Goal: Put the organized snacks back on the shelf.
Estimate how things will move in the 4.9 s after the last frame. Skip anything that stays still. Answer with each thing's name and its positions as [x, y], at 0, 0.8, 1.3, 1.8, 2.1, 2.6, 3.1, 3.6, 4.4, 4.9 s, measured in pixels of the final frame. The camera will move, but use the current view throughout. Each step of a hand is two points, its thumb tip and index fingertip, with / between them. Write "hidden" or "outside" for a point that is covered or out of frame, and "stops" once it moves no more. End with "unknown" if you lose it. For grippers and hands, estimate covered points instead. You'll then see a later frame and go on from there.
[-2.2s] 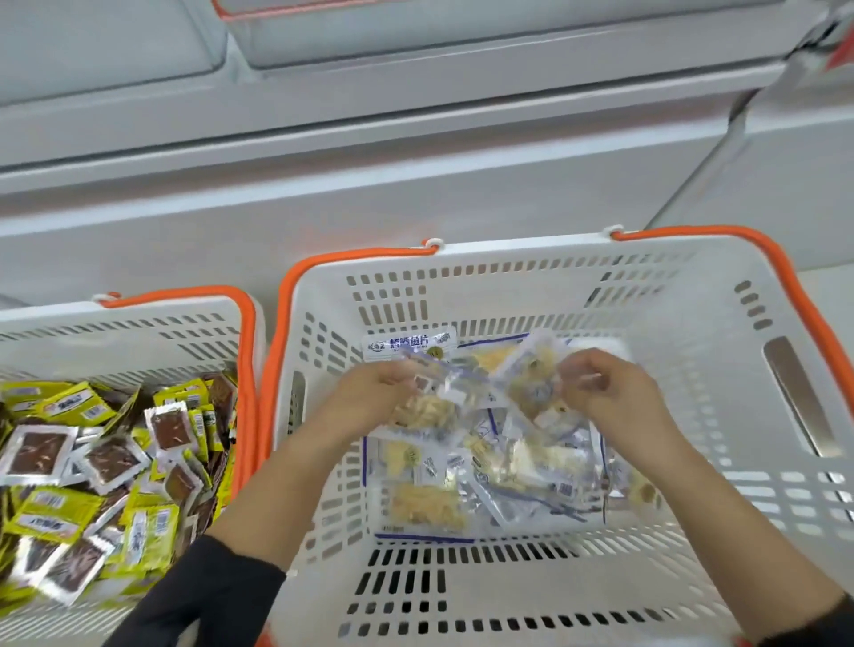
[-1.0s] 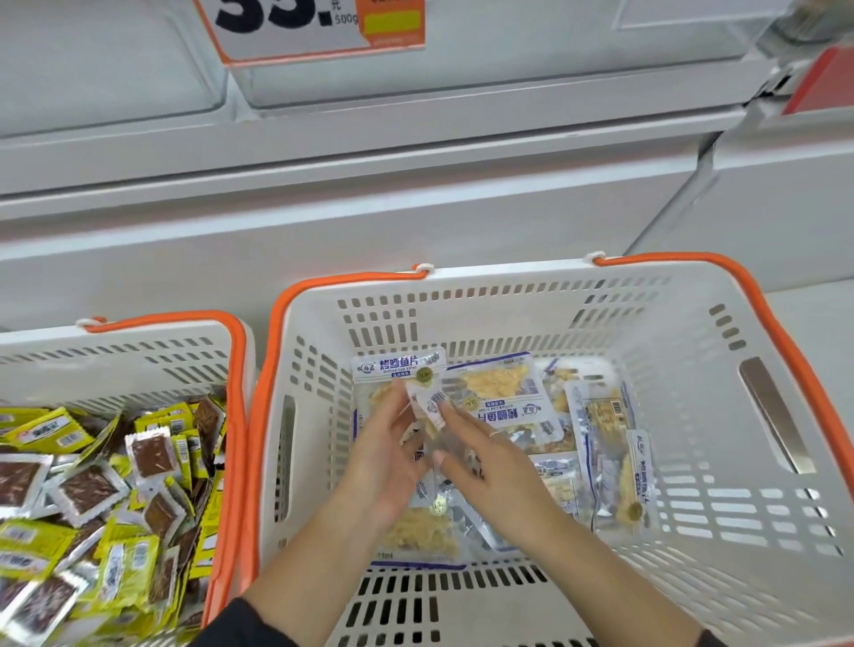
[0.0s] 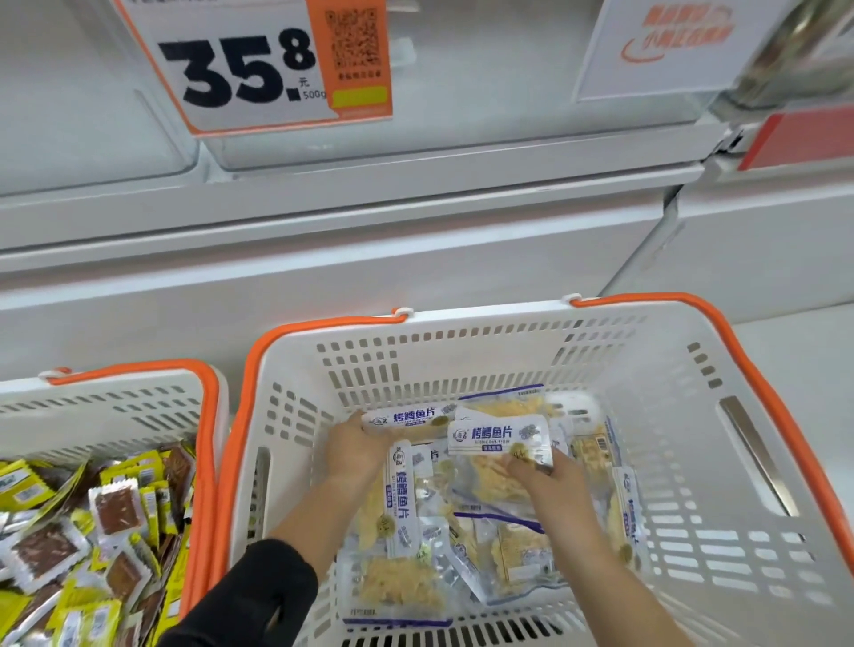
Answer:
stack of white and blue fish snack packets: [499, 464] [470, 472] [519, 452] [547, 435] [425, 530] hidden hidden outside outside outside
small pile of white fish snack packets: hidden hidden hidden outside outside outside outside outside [388, 30] outside
left hand: [395, 422]/[370, 409] [435, 430]/[417, 423] [413, 523]/[387, 430] [357, 387]/[349, 383] [291, 386]/[306, 363] [128, 167]/[217, 187] outside [326, 27]/outside [388, 30]/outside outside
right hand: [501, 452]/[514, 443] [474, 458]/[487, 437] [526, 446]/[543, 428] [548, 419]/[563, 380] [633, 370]/[532, 394] unknown

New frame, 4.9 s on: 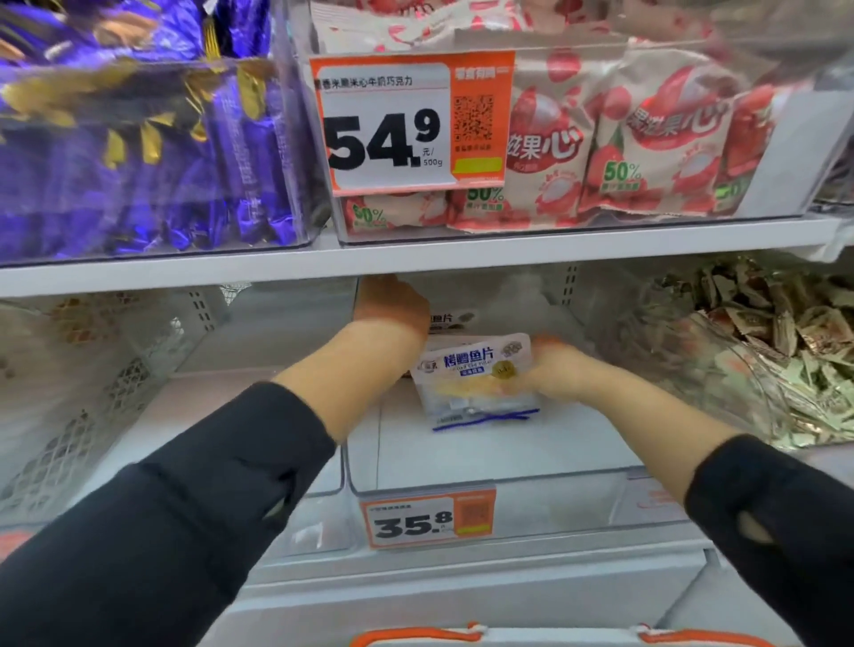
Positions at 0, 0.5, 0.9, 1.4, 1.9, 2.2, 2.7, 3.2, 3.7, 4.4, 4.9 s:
stack of white and blue fish snack packets: [475, 382] [432, 368] [432, 373] [426, 358] [421, 377] [434, 361] [426, 382] [416, 434] stops
left hand: [402, 321]/[403, 309] [354, 331]/[364, 329] [395, 356]/[374, 330] [392, 376]/[357, 336] [391, 379]/[360, 332] [394, 372]/[358, 330] [390, 366]/[356, 329] [367, 638]/[398, 620] outside outside outside
right hand: [488, 392]/[487, 371] [438, 375]/[458, 350] [444, 384]/[458, 354] [444, 367]/[469, 340] [435, 396]/[437, 365] [431, 374]/[458, 349] [425, 383]/[451, 358] [613, 550]/[594, 543] outside outside outside

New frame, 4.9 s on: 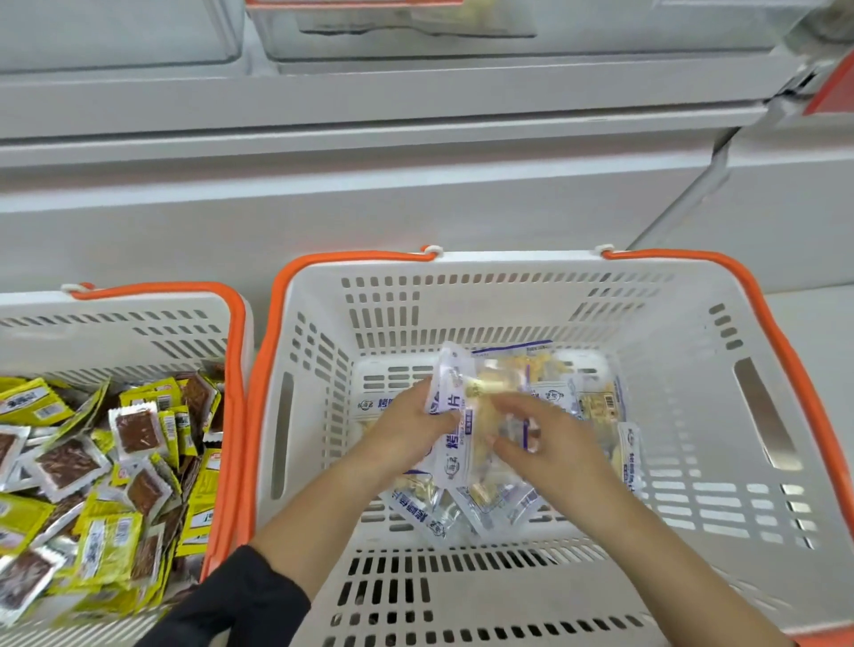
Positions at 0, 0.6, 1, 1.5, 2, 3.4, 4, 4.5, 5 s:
stack of white and blue fish snack packets: [474, 420] [556, 452] [521, 451] [500, 435] [410, 388] hidden outside outside outside
left hand: [466, 409]/[471, 389] [407, 455]/[401, 390] [492, 423]/[485, 403] [506, 439]/[488, 438] [423, 393]/[404, 384] unknown
right hand: [481, 432]/[486, 374] [562, 431]/[559, 428] [540, 409]/[539, 406] [511, 391]/[504, 403] [535, 412]/[518, 369] unknown

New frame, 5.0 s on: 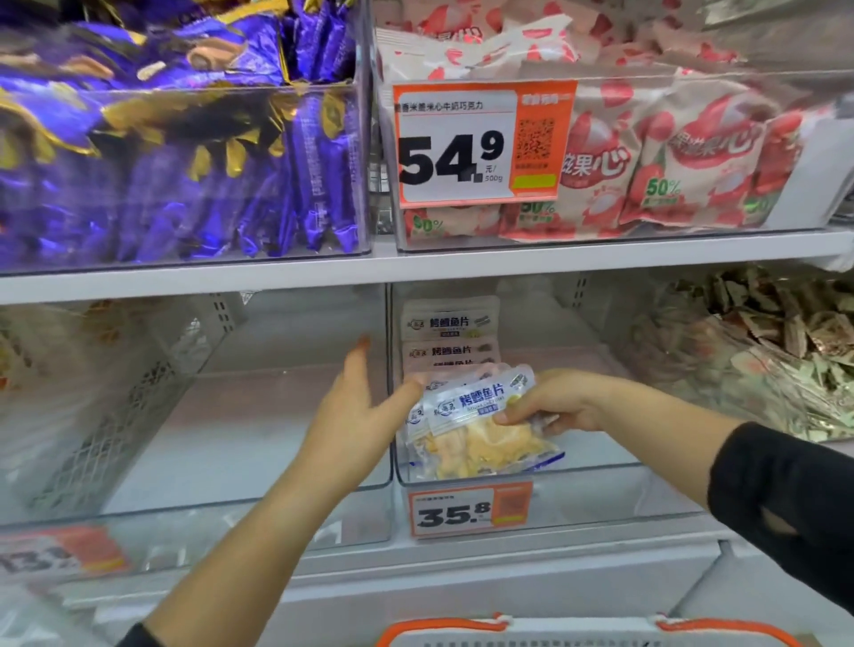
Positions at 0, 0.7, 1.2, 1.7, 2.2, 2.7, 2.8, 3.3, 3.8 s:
stack of white and blue fish snack packets: [478, 427] [461, 378] [460, 384] [458, 405] [462, 410] [460, 387] [460, 387] [454, 388] [462, 417]
left hand: [423, 370]/[379, 327] [428, 401]/[417, 360] [430, 397]/[419, 355] [428, 399]/[419, 358] [428, 397]/[419, 356] [427, 398]/[419, 358] [428, 399]/[420, 358] [427, 397]/[419, 354] [425, 387]/[411, 358]
right hand: [495, 424]/[508, 416] [477, 373]/[479, 349] [478, 396]/[491, 349] [481, 412]/[491, 356] [475, 415]/[492, 396] [479, 406]/[504, 363] [482, 406]/[514, 363] [462, 411]/[479, 385] [478, 417]/[511, 394]

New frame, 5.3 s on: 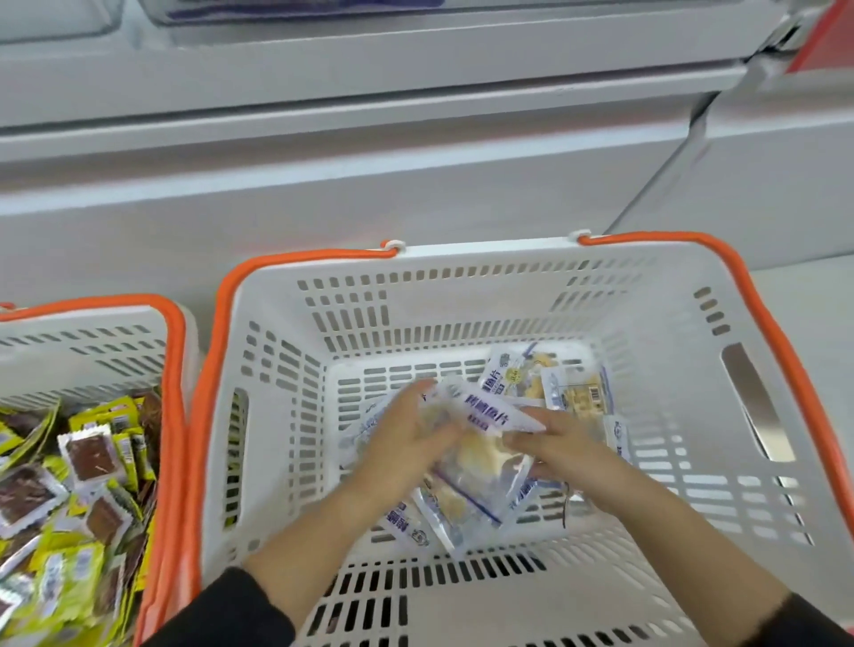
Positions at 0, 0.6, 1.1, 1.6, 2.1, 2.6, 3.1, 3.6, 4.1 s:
stack of white and blue fish snack packets: [478, 447] [423, 421] [382, 366] [410, 419] [424, 403] [407, 417] [385, 394] [436, 406] [438, 392]
left hand: [476, 419]/[459, 370] [405, 384]/[380, 395] [373, 339]/[384, 340] [409, 400]/[371, 386] [418, 390]/[394, 384] [396, 384]/[383, 386] [366, 373]/[363, 359] [406, 360]/[385, 376] [429, 385]/[432, 365]
right hand: [498, 438]/[488, 426] [554, 378]/[570, 404] [549, 348]/[540, 350] [488, 395]/[509, 361] [465, 378]/[462, 364] [434, 427]/[422, 404] [454, 470]/[460, 464] [486, 423]/[455, 409] [458, 430]/[462, 364]

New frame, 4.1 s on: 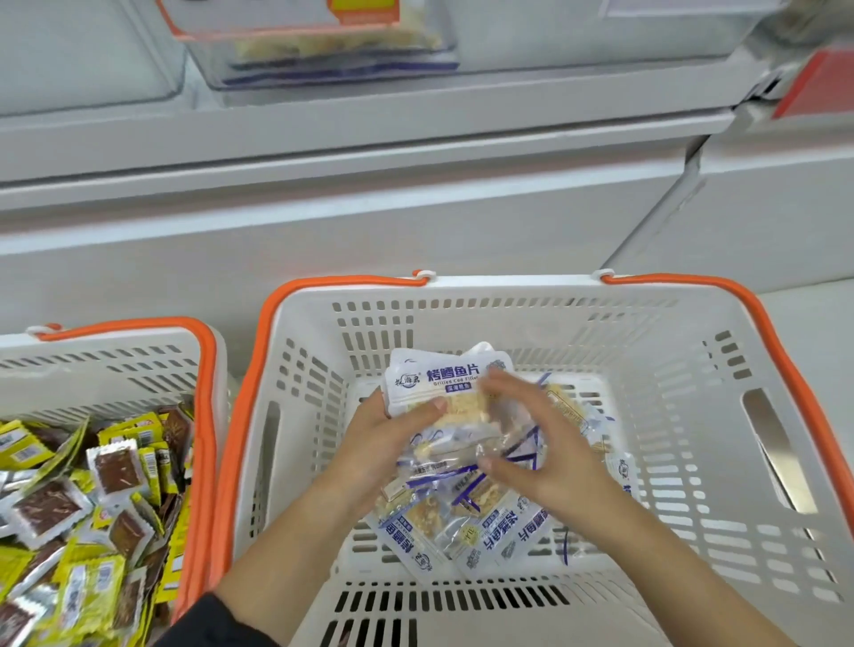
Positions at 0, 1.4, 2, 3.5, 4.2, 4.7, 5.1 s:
stack of white and blue fish snack packets: [451, 411] hidden outside outside outside stops
left hand: [442, 405]/[444, 385] outside outside outside unknown

